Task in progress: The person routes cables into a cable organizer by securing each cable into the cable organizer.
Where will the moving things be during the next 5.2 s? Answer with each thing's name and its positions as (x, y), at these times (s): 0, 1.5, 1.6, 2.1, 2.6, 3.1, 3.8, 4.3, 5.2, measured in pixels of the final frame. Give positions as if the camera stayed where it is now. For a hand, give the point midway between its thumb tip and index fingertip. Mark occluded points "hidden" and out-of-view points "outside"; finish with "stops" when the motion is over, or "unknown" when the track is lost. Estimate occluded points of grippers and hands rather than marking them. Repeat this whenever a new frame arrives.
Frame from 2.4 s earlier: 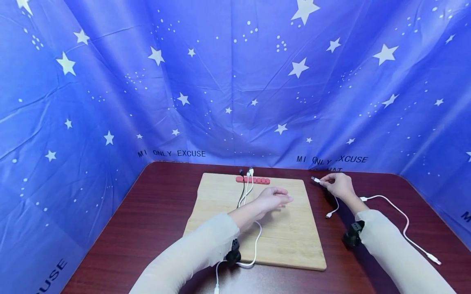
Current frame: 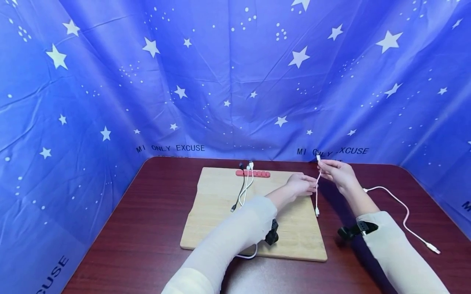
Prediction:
short white USB cable: (317, 184) (314, 175) (313, 175) (308, 181) (298, 189) (284, 193) (269, 190) (264, 188) (259, 184)
left hand: (322, 184) (324, 187) (323, 187) (313, 190) (302, 196) (291, 199) (276, 197) (269, 196) (265, 193)
right hand: (324, 162) (315, 156) (313, 156) (311, 159) (297, 164) (283, 168) (272, 168) (269, 166) (263, 164)

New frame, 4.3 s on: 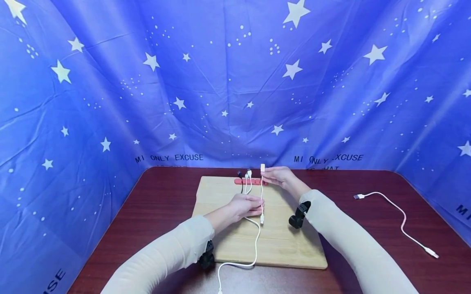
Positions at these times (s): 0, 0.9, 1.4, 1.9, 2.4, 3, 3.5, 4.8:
left hand: (267, 203) (263, 199) (262, 201) (260, 204) (260, 203) (262, 198) (267, 197) (289, 199)
right hand: (266, 173) (261, 171) (258, 173) (257, 176) (260, 175) (275, 174) (297, 179) (352, 188)

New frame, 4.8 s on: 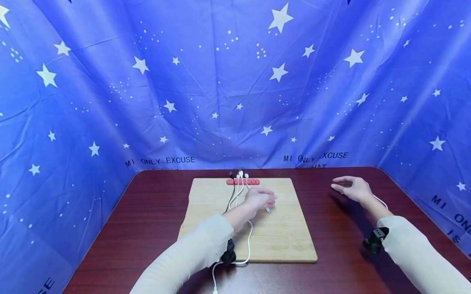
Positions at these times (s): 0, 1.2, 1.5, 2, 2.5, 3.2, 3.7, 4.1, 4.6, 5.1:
longer white USB cable: (385, 205) (348, 194) (342, 195) (372, 218) (349, 216) (310, 213) (303, 208) (304, 207) (307, 205) (304, 203)
left hand: (279, 197) (301, 197) (307, 192) (312, 186) (316, 190) (315, 193) (312, 195) (311, 203) (315, 208) (316, 211)
right hand: (338, 183) (353, 195) (348, 196) (341, 192) (329, 187) (315, 178) (312, 171) (309, 169) (308, 165) (295, 163)

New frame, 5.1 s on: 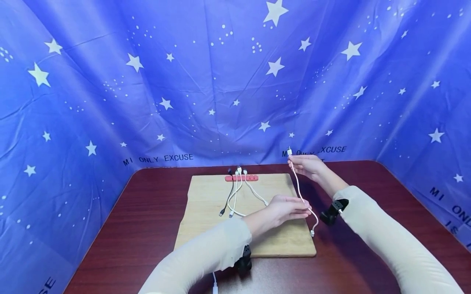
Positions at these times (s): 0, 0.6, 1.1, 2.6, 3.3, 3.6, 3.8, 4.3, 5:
longer white USB cable: (302, 198) (296, 197) (286, 190) (261, 193) (261, 197) (261, 197) (261, 198) (260, 199) (260, 202)
left hand: (314, 207) (306, 206) (297, 195) (270, 200) (268, 205) (269, 207) (267, 207) (266, 208) (267, 213)
right hand: (293, 159) (287, 158) (287, 157) (269, 155) (262, 162) (261, 163) (260, 163) (262, 165) (261, 169)

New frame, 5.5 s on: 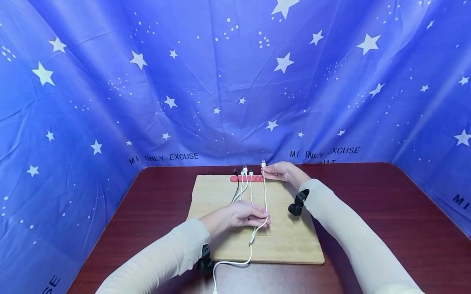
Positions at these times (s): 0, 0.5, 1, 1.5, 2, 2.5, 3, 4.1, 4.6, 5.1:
longer white USB cable: (266, 205) (263, 203) (263, 202) (262, 202) (259, 204) (259, 208) (256, 207) (260, 205) stops
left hand: (273, 217) (272, 214) (272, 213) (270, 211) (267, 212) (266, 219) (262, 216) (269, 217) (273, 215) (273, 218)
right hand: (267, 170) (260, 169) (258, 168) (261, 166) (259, 169) (257, 171) (256, 171) (259, 169) stops

